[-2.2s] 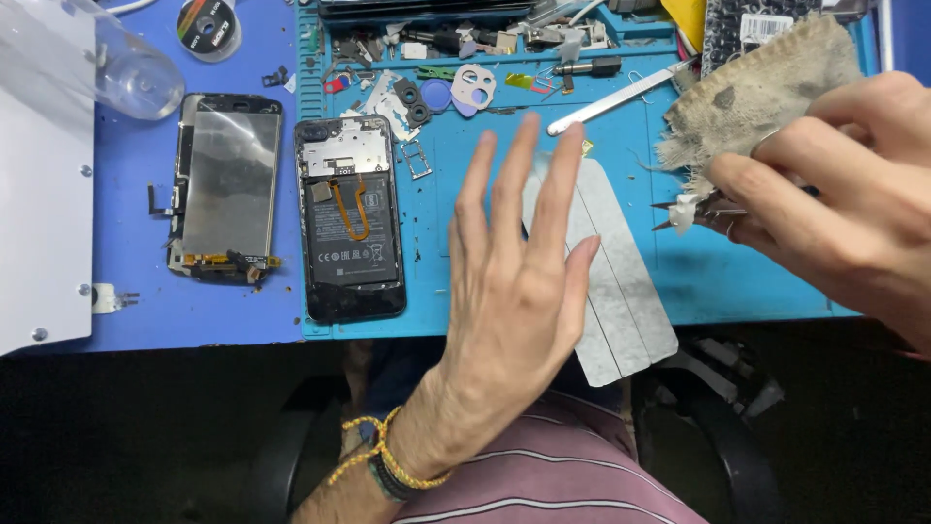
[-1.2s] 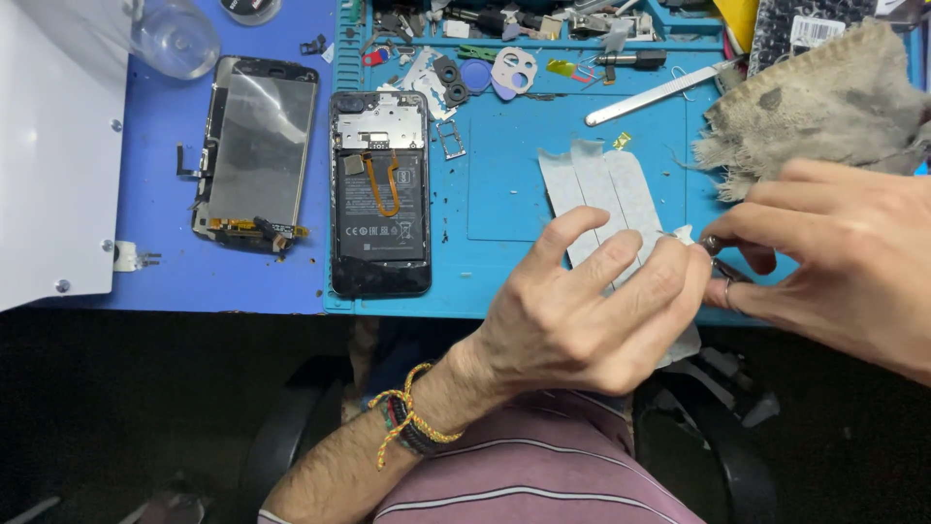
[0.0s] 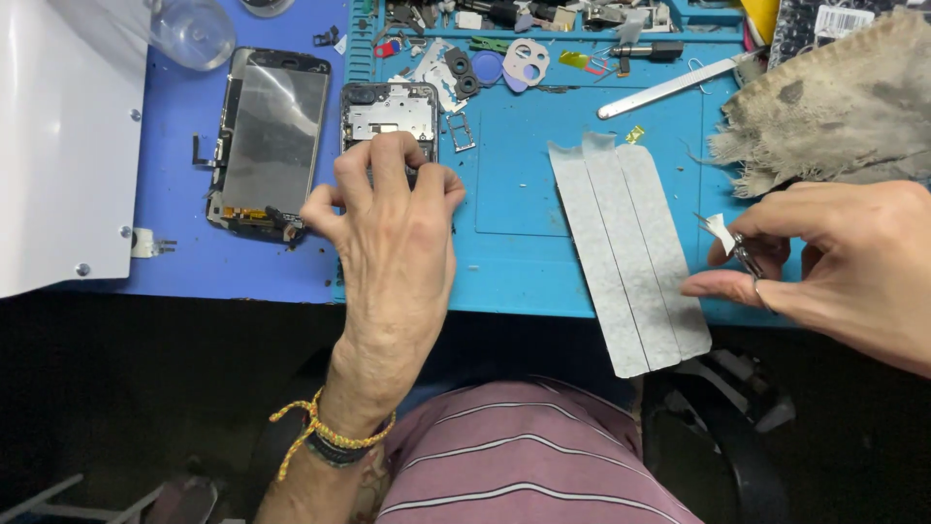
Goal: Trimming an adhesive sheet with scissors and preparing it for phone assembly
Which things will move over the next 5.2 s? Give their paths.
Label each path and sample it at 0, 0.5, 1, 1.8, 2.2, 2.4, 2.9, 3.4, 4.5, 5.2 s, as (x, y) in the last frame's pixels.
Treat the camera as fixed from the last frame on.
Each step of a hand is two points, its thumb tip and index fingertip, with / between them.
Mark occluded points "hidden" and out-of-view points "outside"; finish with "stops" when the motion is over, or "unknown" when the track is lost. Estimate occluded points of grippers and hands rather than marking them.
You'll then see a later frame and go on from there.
phone screen covered in white tape strips: (630, 256) (630, 256) (669, 268) (734, 310) (666, 330) (680, 317) (670, 310) (667, 316) (672, 322) (654, 317)
small metal scissors: (736, 247) (748, 255) (733, 266) (826, 241) (792, 280) (790, 275) (758, 276) (756, 277) (748, 276) (739, 257)
white tape scrap: (717, 230) (729, 235) (718, 238) (755, 253) (774, 260) (763, 257) (731, 260) (734, 266) (713, 262) (718, 232)
left hand: (453, 192)/(444, 193) (628, 240)/(573, 123) (611, 144)/(631, 92) (709, 242)/(714, 181) (691, 257)/(684, 259) (699, 269)/(684, 272) (705, 283)/(697, 280) (706, 285)/(692, 290) (709, 286)/(694, 286) (701, 281)/(695, 275)
right hand: (691, 288)/(723, 263) (699, 289)/(761, 269) (686, 296)/(764, 290) (720, 269)/(745, 268) (740, 336)/(788, 280) (743, 336)/(810, 268) (732, 343)/(771, 262) (730, 342)/(805, 271) (709, 349)/(817, 265) (724, 340)/(833, 261)

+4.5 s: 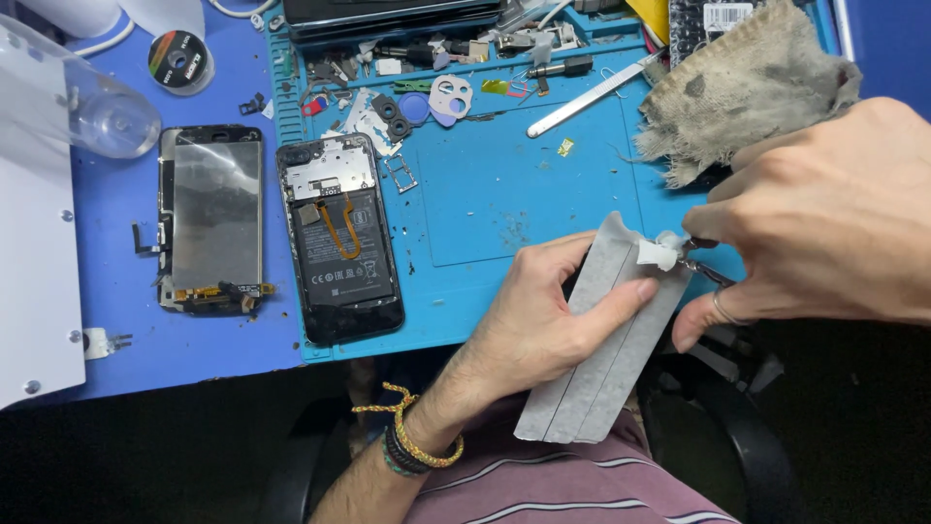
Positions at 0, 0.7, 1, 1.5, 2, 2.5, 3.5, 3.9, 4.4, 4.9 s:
phone screen covered in white tape strips: (608, 338) (598, 335) (596, 335) (596, 344) (590, 345) (591, 344) (594, 349) (587, 345) stops
small metal scissors: (689, 262) (679, 244) (680, 251) (677, 256) (669, 250) (670, 249) (670, 249) (652, 241) stops
white tape scrap: (656, 255) (656, 225) (654, 230) (640, 254) (661, 226) (638, 234) (642, 211) (629, 205) (617, 208) (609, 210)
right hand: (669, 338)/(748, 241) (683, 325)/(761, 235) (674, 343)/(712, 244) (661, 344)/(710, 242) (678, 337)/(732, 238) (662, 336)/(722, 230) (675, 335)/(735, 237) (643, 331)/(710, 234) (637, 337)/(715, 235) (649, 326)/(725, 237)

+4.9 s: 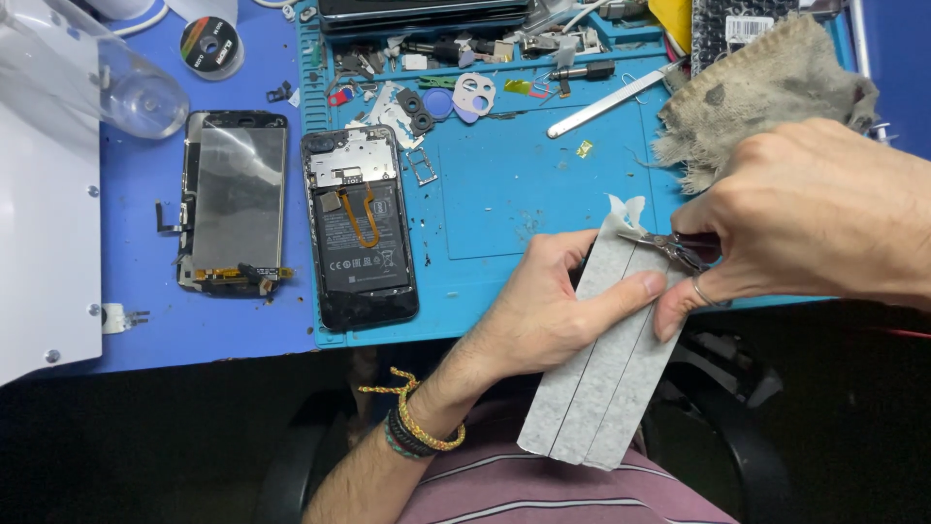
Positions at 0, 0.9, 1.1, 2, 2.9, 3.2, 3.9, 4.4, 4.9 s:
phone screen covered in white tape strips: (601, 348) (596, 356) (593, 359) (579, 382) (616, 353) (629, 372) (592, 373) stops
small metal scissors: (672, 246) (674, 257) (672, 260) (686, 268) (779, 213) (747, 245) (689, 275) (688, 271) (702, 270)
white tape scrap: (627, 213) (639, 227) (638, 229) (652, 253) (743, 181) (715, 216) (657, 249) stops
left hand: (659, 281)/(650, 287) (663, 300)/(651, 306) (665, 305)/(650, 312) (668, 331)/(597, 324) (669, 283)/(655, 295) (686, 315)/(640, 326) (678, 340)/(613, 327) (683, 338)/(614, 328) (682, 337)/(622, 335)
right hand: (662, 328)/(741, 244) (669, 355)/(748, 248) (666, 360)/(745, 250) (684, 372)/(747, 257) (755, 313)/(851, 248) (719, 336)/(792, 243) (685, 366)/(722, 255) (688, 365)/(730, 254) (696, 338)/(776, 258)

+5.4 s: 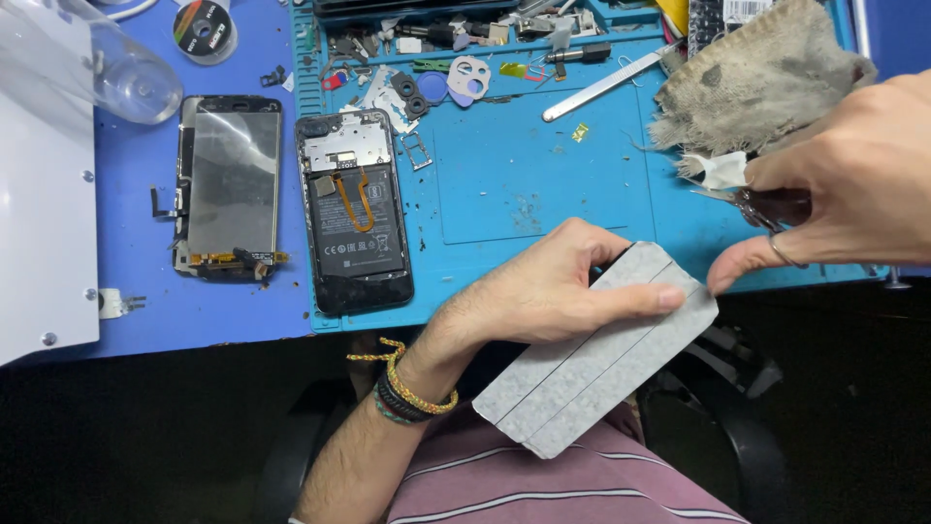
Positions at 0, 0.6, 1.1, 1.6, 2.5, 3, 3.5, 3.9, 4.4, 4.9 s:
phone screen covered in white tape strips: (598, 349) (646, 317) (647, 306) (628, 292) (623, 248) (616, 242) stops
small metal scissors: (745, 199) (756, 186) (726, 142) (721, 107) (613, 164) (618, 263) (716, 134) (818, 1) (779, 38) (779, 38)
dirty frayed rag: (759, 82) (759, 82) (759, 82) (759, 82) (759, 82) (759, 82) (725, 91) (770, 101) stops
white tape scrap: (722, 170) (743, 138) (711, 103) (699, 76) (575, 145) (548, 211) (517, 288) (487, 359) (505, 367) hidden
left hand: (676, 300)/(624, 313) (610, 203)/(586, 257) (590, 193)/(570, 257) (544, 176)/(530, 242) (517, 349)/(490, 281) (599, 295)/(594, 289) (490, 323)/(499, 279) (482, 361)/(496, 344) (498, 368)/(505, 335) (587, 493)/(595, 442)
right hand: (710, 286)/(830, 208) (690, 219)/(692, 240) (669, 171)/(708, 209) (678, 131)/(722, 179) (582, 206)/(647, 178) (628, 264)/(666, 265) (715, 177)/(760, 115) (886, 15)/outside (734, 167)/(767, 162) (579, 465)/(581, 474)

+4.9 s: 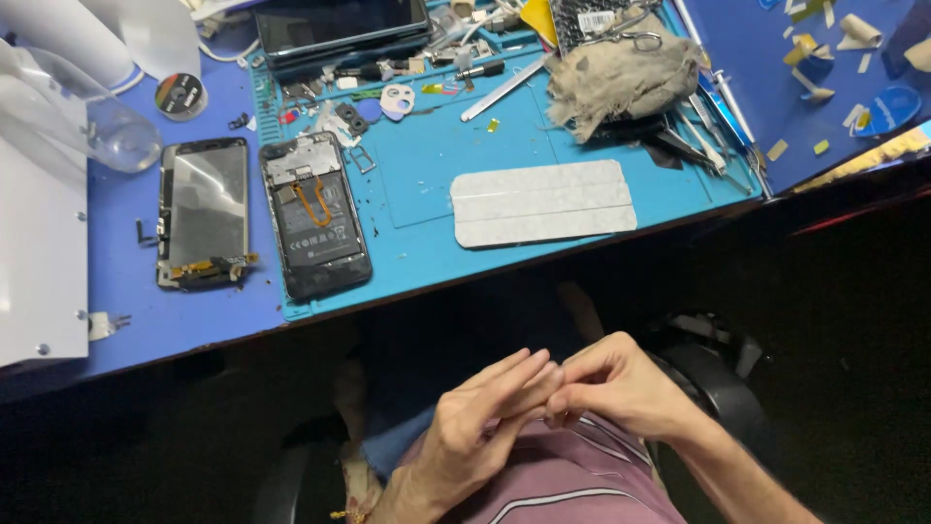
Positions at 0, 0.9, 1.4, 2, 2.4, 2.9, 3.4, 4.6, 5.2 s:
white plastic pry pick with holes: (397, 100) (397, 100) (397, 100) (397, 100) (397, 100) (397, 100) hidden hidden (508, 235)
left hand: (546, 411)/(539, 355) (489, 349)/(498, 334) (551, 348)/(533, 334) (542, 340)/(536, 334) (541, 330)/(543, 323) (480, 352)/(487, 343) (422, 351)/(435, 338) (477, 359)/(479, 356) (496, 249)/(503, 232)
right hand: (545, 406)/(549, 416) (492, 345)/(500, 357) (573, 331)/(565, 349) unknown

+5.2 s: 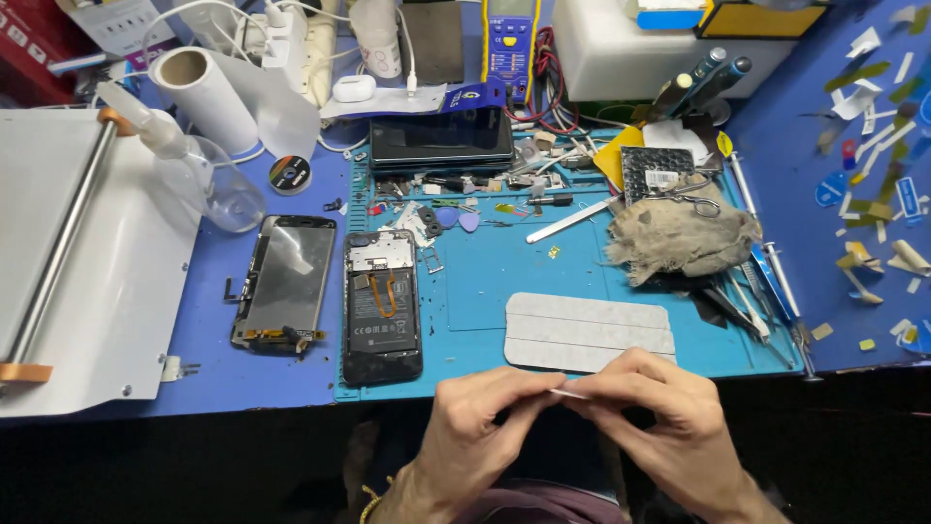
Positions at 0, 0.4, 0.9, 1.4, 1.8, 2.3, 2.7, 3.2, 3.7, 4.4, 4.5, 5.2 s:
phone screen covered in white tape strips: (589, 332) (589, 332) (589, 332) (589, 332) (589, 332) (589, 332) (593, 330) (591, 317) (558, 346) (539, 363) (538, 367) (535, 372)
white plastic pry pick with holes: (567, 393) (567, 427) (587, 344) (554, 368) (636, 364) (668, 322) (680, 325) (711, 306) (678, 316) (633, 328) (613, 333) (549, 338)
left hand: (552, 399)/(562, 387) (544, 405)/(565, 394) (561, 382)/(563, 358) (547, 365)/(549, 384) (560, 379)/(559, 378) (615, 382)/(609, 318) (620, 342)/(639, 324) (633, 336)/(641, 320) (565, 387)/(568, 380) (549, 392)/(560, 377) (552, 391)/(565, 373) (533, 390)/(553, 380)
right hand: (577, 408)/(564, 384) (575, 432)/(567, 423) (600, 362)/(590, 361) (578, 395)/(567, 381) (645, 380)/(656, 376) (675, 334)/(680, 344) (686, 327)/(703, 337) (711, 304)/(731, 313) (687, 312)/(690, 315) (646, 328)/(642, 330) (632, 341)/(621, 336) (572, 358)/(557, 348)

